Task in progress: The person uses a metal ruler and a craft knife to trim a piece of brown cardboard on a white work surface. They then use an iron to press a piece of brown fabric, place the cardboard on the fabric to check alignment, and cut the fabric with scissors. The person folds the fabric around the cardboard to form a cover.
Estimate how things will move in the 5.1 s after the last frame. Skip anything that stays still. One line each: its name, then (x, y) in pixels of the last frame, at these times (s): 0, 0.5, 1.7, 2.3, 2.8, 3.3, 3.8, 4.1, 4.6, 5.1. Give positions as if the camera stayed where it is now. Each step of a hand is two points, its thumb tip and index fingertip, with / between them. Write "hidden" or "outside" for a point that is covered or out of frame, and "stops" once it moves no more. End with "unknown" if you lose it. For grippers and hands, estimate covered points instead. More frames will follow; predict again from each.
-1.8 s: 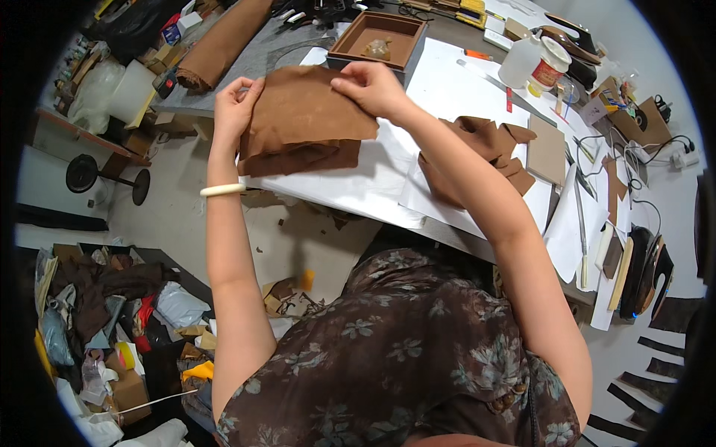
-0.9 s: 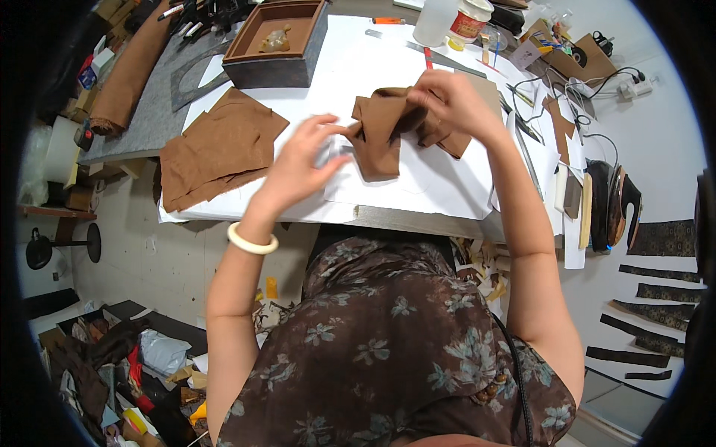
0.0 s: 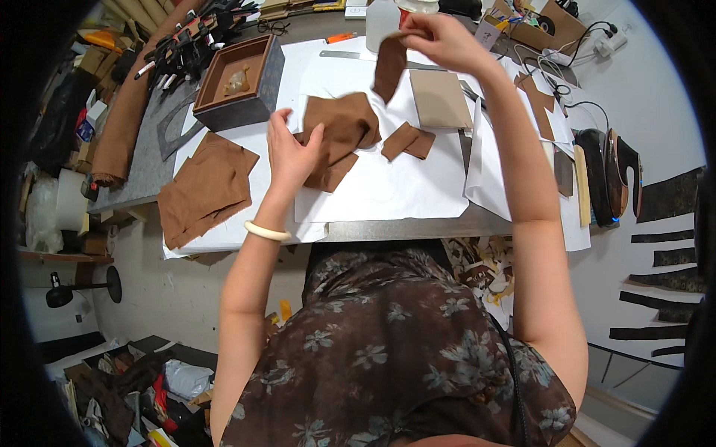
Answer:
large brown fabric piece: (336, 134) (336, 134) (336, 134) (336, 134) (332, 119) (297, 74) (286, 60) (323, 33) (368, 10) (406, 60)
small brown fabric scrap: (389, 65) (339, 85) (247, 173) (201, 179) (203, 180) hidden hidden hidden hidden hidden
left hand: (325, 125)/(296, 109) (333, 74)/(340, 73) (247, 151)/(252, 125) (182, 204)/(168, 192) (308, 158)/(304, 152) (163, 61)/(170, 45) unknown
right hand: (407, 42)/(409, 39) (400, 77)/(397, 63) (221, 132)/(204, 109) (218, 153)/(225, 139) (361, 82)/(366, 82) (433, 77)/(435, 79) outside outside outside outside

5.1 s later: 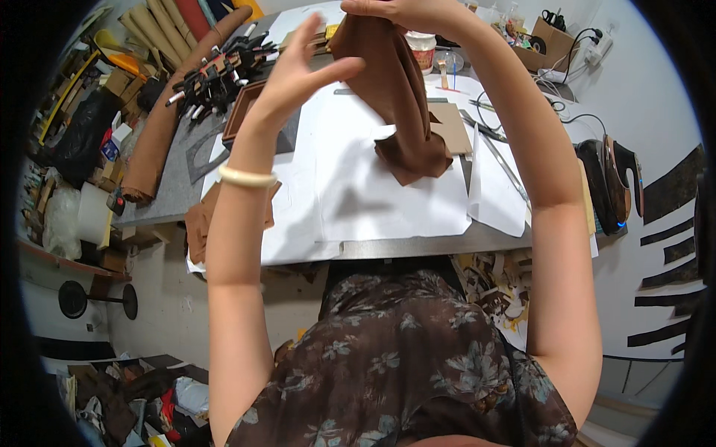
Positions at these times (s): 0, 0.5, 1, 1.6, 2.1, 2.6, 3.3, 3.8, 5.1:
large brown fabric piece: (397, 95) (335, 107) (371, 88) (401, 99) (345, 164) (331, 185) (317, 179) (335, 174) (343, 175)
cardboard rectangle with white foam backing: (451, 129) (451, 129) (451, 129) (451, 129) (451, 129) (439, 128) (388, 171) (395, 196) (396, 192)
left hand: (344, 52)/(319, 24) (223, 2)/(243, 5) (135, 59)/(158, 52) (146, 97)/(170, 95) (175, 104)/(173, 117) (372, 213)/(378, 185) (367, 161)/(374, 158) (383, 192)/(375, 174) (391, 233)/(390, 187)
right hand: (347, 2)/(371, 13) (441, 124)/(444, 114) (557, 43)/(557, 43) (588, 104)/(587, 114) (444, 134)/(445, 125) (443, 130)/(448, 97) (419, 195)/(420, 187) (458, 212)/(471, 194) (473, 201)/(485, 187)

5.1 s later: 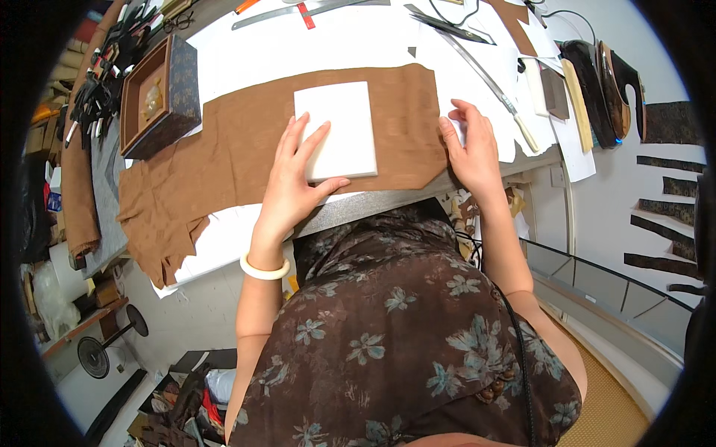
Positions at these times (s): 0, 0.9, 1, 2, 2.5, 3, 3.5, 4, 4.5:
large brown fabric piece: (257, 140) (266, 131) (266, 131) (266, 131) (266, 131) (266, 131) (266, 131) (263, 132) (267, 125)
cardboard rectangle with white foam backing: (337, 131) (359, 125) (359, 125) (369, 118) (369, 124) (373, 125) (378, 120) (373, 122) (372, 122)
left hand: (344, 183)/(327, 127) (359, 176)/(352, 124) (360, 176)/(353, 122) (315, 127)/(308, 127) (318, 149)/(310, 151) (356, 173)/(328, 112) (375, 165)/(385, 90) (373, 164)/(381, 94) (374, 168)/(381, 98)
right hand: (443, 122)/(456, 101) (458, 128)/(460, 104) (463, 126)/(465, 104) (403, 114)/(415, 93) (410, 108)/(422, 87) (429, 150)/(449, 125) (430, 132)/(450, 105) (424, 132)/(433, 118) (413, 120)/(423, 104)

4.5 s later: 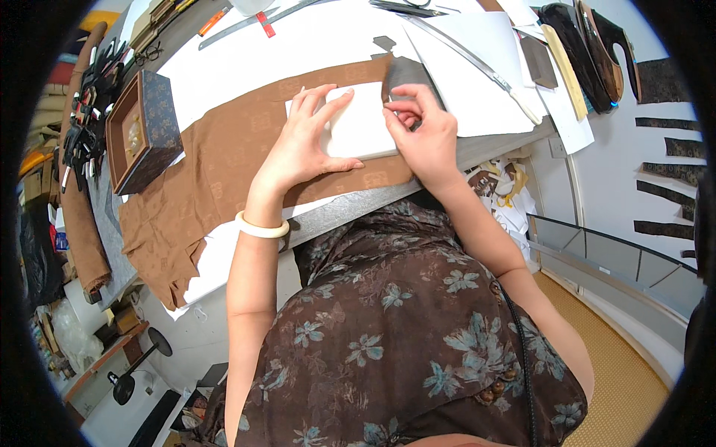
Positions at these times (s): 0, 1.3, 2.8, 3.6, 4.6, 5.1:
large brown fabric piece: (241, 145) (245, 144) (245, 144) (245, 144) (230, 159) (229, 164)
cardboard rectangle with white foam backing: (345, 123) (348, 73) (357, 94) stops
black tailor's scissors: (403, 8) (403, 8) (403, 8) (403, 8) (399, 214) (369, 232)
left hand: (357, 168)/(351, 96) (378, 102)/(345, 47) (184, 131)/(193, 140) (282, 202)/(274, 182) (292, 191)/(293, 185) (299, 187)/(297, 187)
right hand: (387, 113)/(395, 94) (499, 22)/(496, 23) (489, 32)/(485, 26) (483, 40)/(476, 30) (424, 273)/(411, 254) (379, 276)/(372, 271)

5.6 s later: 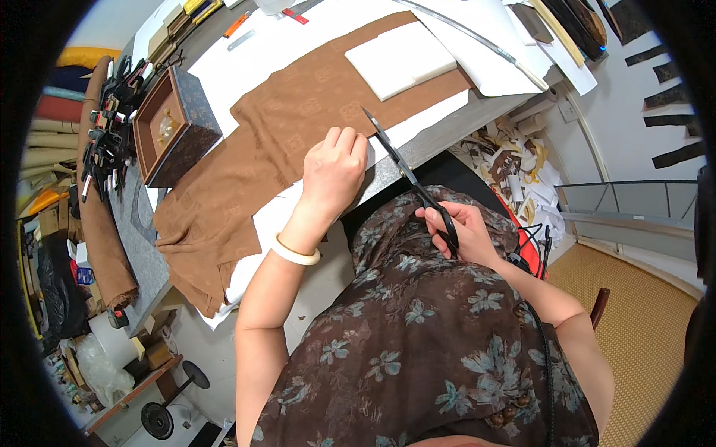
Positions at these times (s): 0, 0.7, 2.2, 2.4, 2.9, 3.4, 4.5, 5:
black tailor's scissors: (412, 181) (403, 176) (394, 178) (393, 177) (393, 178) (393, 177) (381, 152) (380, 150)
right hand: (425, 209)/(430, 227) (415, 207)/(419, 224) (403, 215)/(399, 221) (402, 212)/(402, 226) (404, 216)/(400, 224) (402, 220)/(397, 223) (392, 190)/(385, 198) (390, 187)/(384, 193)

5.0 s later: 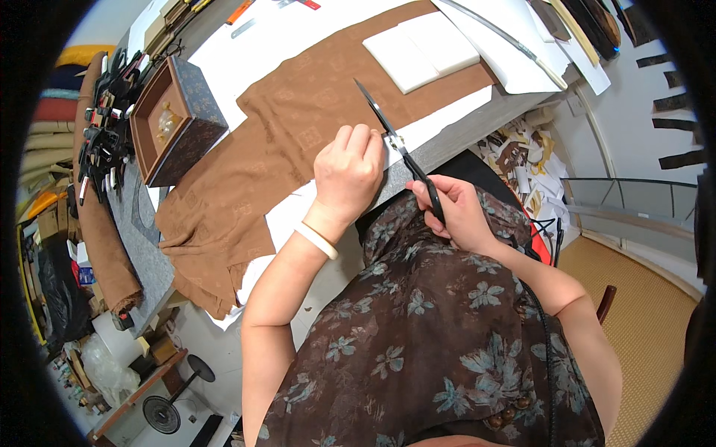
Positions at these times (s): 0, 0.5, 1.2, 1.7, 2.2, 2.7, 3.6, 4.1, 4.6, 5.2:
large brown fabric piece: (289, 123) (286, 127) (285, 130) (285, 128) (284, 131) (279, 130) (201, 236) (193, 234) (100, 266) (126, 184)
black tailor's scissors: (398, 144) (387, 125) (375, 106) (365, 92) (357, 83) (354, 78) (324, 22) (315, 31) stops
left hand: (374, 147)/(375, 139) (375, 147)/(376, 138) (379, 152)/(379, 137) (377, 150)/(378, 142) (379, 154)/(377, 153) (380, 151)/(378, 151) (187, 288)/(181, 299) (233, 241)/(227, 238) (68, 338)/(64, 321) (74, 251)/(72, 239)
right hand: (412, 185)/(404, 190) (404, 162)/(401, 173) (396, 139)/(387, 152) (389, 121)/(392, 146) (378, 112)/(382, 133) (375, 106)/(377, 123) (353, 36)/(354, 22) (207, 163)/(204, 165) (36, 226)/(33, 206) (57, 107)/(44, 115)

